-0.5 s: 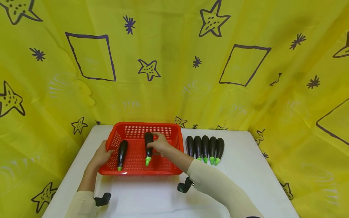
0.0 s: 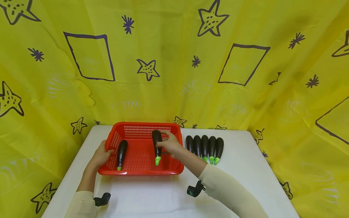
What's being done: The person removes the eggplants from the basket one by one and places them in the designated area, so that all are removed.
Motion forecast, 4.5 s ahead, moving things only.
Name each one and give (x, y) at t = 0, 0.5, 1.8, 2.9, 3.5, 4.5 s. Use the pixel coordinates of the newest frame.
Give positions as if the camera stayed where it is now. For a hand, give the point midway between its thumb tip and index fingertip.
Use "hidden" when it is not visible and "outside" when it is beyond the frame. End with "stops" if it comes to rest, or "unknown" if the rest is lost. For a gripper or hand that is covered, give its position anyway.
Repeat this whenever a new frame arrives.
dark purple eggplant with green stem: (157, 146) (170, 146) (207, 147) (226, 150) stops
right hand: (160, 139) (173, 138) (213, 142) (233, 145) (233, 146) (231, 141)

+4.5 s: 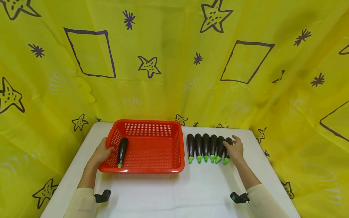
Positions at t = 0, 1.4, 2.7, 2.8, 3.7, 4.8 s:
right hand: (232, 140) (185, 139) (150, 139) (149, 140) (136, 140) (128, 144)

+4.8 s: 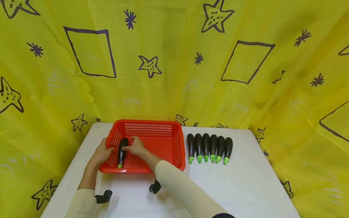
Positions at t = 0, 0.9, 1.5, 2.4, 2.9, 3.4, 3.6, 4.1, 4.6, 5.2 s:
dark purple eggplant with green stem: (122, 151) (122, 152) (127, 151) (145, 143) (156, 142) (171, 138) (177, 138) (196, 140) (215, 147) (231, 149)
right hand: (128, 144) (125, 146) (130, 144) (148, 136) (159, 134) (175, 130) (182, 130) (202, 132) (221, 141) (239, 143)

